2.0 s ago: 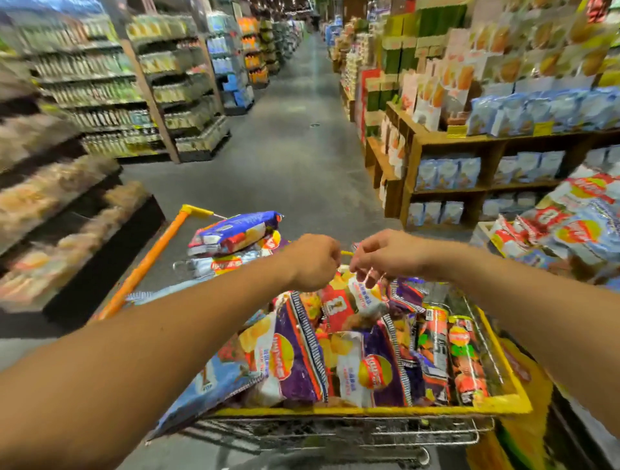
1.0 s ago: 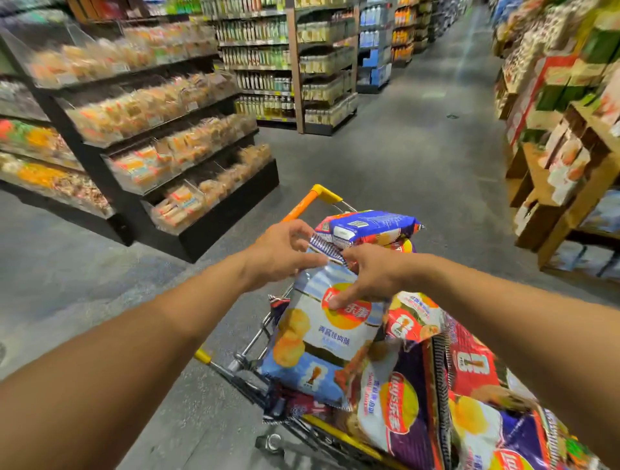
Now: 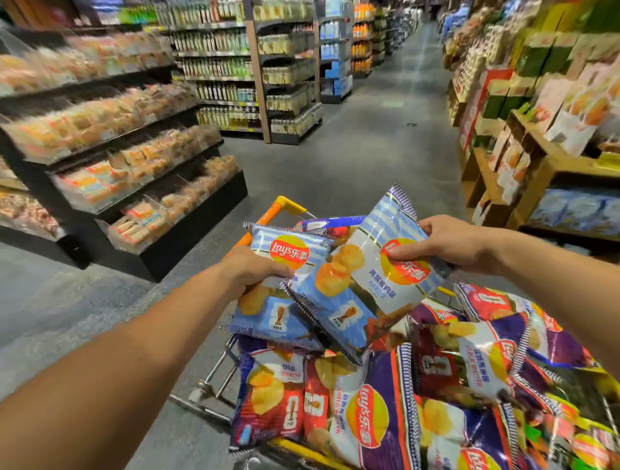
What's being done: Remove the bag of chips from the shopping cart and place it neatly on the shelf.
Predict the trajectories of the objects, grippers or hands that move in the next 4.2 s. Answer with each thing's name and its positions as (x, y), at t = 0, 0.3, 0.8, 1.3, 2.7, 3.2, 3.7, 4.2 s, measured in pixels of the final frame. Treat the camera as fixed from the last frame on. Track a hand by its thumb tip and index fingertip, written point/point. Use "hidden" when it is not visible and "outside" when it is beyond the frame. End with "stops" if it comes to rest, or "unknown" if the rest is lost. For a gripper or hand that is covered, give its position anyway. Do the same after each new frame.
light blue Lay's chip bag: (368, 276) (337, 300) (479, 324) outside outside outside stops
light blue Lay's chip bag: (276, 289) (266, 277) hidden hidden outside outside stops
left hand: (294, 273)/(282, 254) (295, 257)/(298, 247) (485, 170)/(516, 238) outside outside outside (594, 372)/(608, 367) (413, 298)/(426, 297)
right hand: (389, 260)/(387, 259) (363, 280)/(357, 262) (534, 281)/(539, 273) unknown

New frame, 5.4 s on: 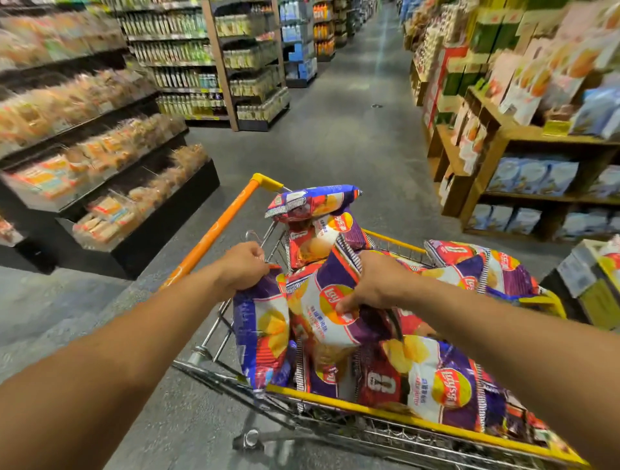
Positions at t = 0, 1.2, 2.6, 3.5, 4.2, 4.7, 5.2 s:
purple and red Lay's chip bag: (329, 305) outside outside hidden hidden hidden hidden
purple and red Lay's chip bag: (263, 329) hidden outside outside hidden hidden hidden
left hand: (271, 269)/(265, 267) outside outside outside outside (563, 275)/(571, 285) (373, 236)/(379, 241)
right hand: (331, 313)/(353, 277) outside outside unknown

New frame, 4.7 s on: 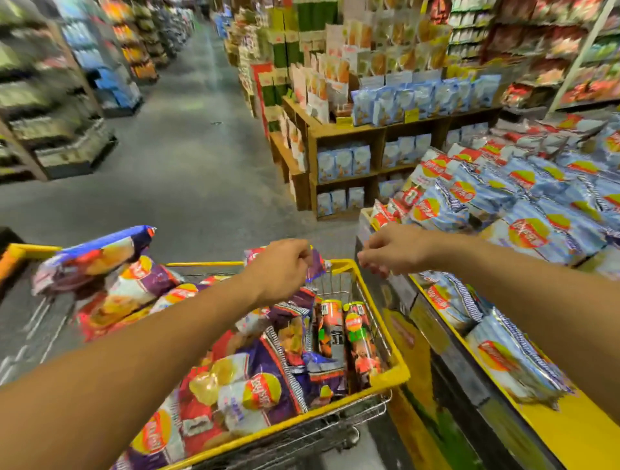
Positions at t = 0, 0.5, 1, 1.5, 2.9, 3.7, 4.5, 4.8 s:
purple and red Lay's chip bag: (94, 260) (94, 260) (106, 248) (82, 245) (424, 140) hidden (599, 270) (593, 264)
purple and red Lay's chip bag: (126, 294) (126, 294) (126, 294) (113, 291) (398, 212) outside (582, 308) (606, 306)
left hand: (297, 259)/(307, 265) (139, 282)/(147, 284) (87, 276)/(55, 238) (53, 250)/(43, 243) (349, 197)/(375, 207) outside (559, 340)/(572, 336) (536, 336)/(556, 322)
right hand: (357, 255)/(368, 270) (226, 256)/(234, 264) (164, 242)/(168, 244) (123, 289)/(139, 282) (460, 187)/(438, 204) outside outside outside

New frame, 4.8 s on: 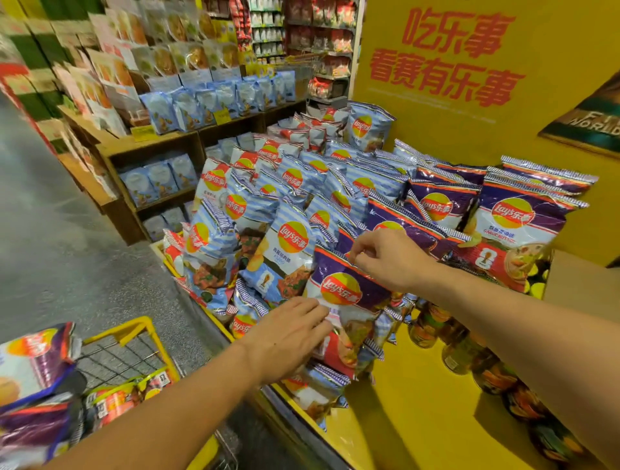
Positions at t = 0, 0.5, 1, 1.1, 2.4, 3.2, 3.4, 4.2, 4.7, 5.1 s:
purple and red Lay's chip bag: (341, 308) (336, 322) stops
purple and red Lay's chip bag: outside outside outside outside outside outside (88, 384) (493, 265) (504, 277) (495, 280)
purple and red Lay's chip bag: (34, 363) (34, 363) (34, 363) (34, 363) outside (103, 244) (210, 227) (574, 210) (510, 225) (487, 225)
left hand: (309, 351)/(322, 329) (102, 370)/(120, 342) outside outside outside outside/(41, 311) (82, 338)/(146, 273) (490, 222)/(486, 227) (485, 235)/(475, 232) (485, 247)/(489, 249)
right hand: (357, 254)/(353, 261) (168, 319)/(187, 329) outside outside outside (29, 267)/(67, 279) (170, 254)/(195, 261) (588, 200)/(589, 191) (524, 223)/(538, 207) (511, 237)/(511, 234)

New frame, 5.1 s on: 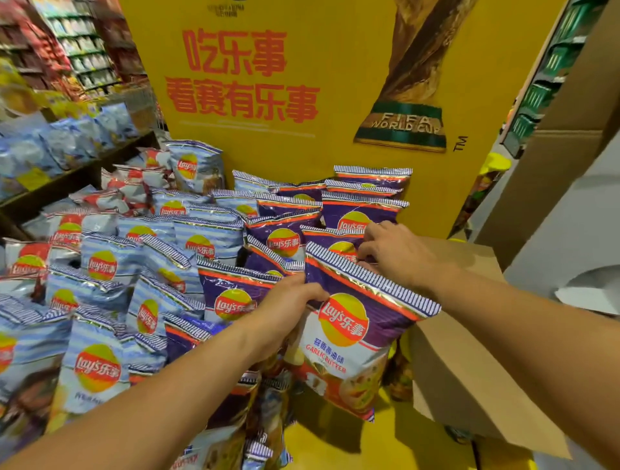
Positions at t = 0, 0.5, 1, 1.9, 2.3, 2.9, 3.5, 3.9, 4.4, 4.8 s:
purple and red Lay's chip bag: (344, 334) (353, 319) (344, 364) outside outside outside outside stops
purple and red Lay's chip bag: (337, 247) (346, 262) stops
left hand: (326, 294)/(330, 296) (339, 278)/(343, 280) (307, 310)/(317, 319) outside outside outside/(68, 467) outside unknown
right hand: (355, 261)/(357, 254) (375, 225)/(376, 249) (364, 373)/(347, 312) outside/(164, 467) outside outside outside outside outside unknown

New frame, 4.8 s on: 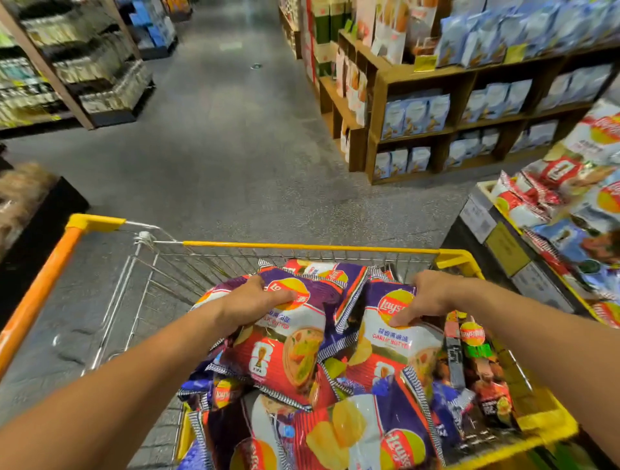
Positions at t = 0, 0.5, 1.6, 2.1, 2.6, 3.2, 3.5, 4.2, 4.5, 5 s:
purple and red Lay's chip bag: (281, 334) (288, 313) outside outside outside outside outside outside stops
purple and red Lay's chip bag: (392, 334) (412, 318) outside hidden hidden hidden outside hidden hidden hidden
left hand: (302, 297)/(281, 298) (313, 292)/(287, 263) outside unknown
right hand: (387, 324)/(408, 299) (435, 290)/(422, 264) outside unknown

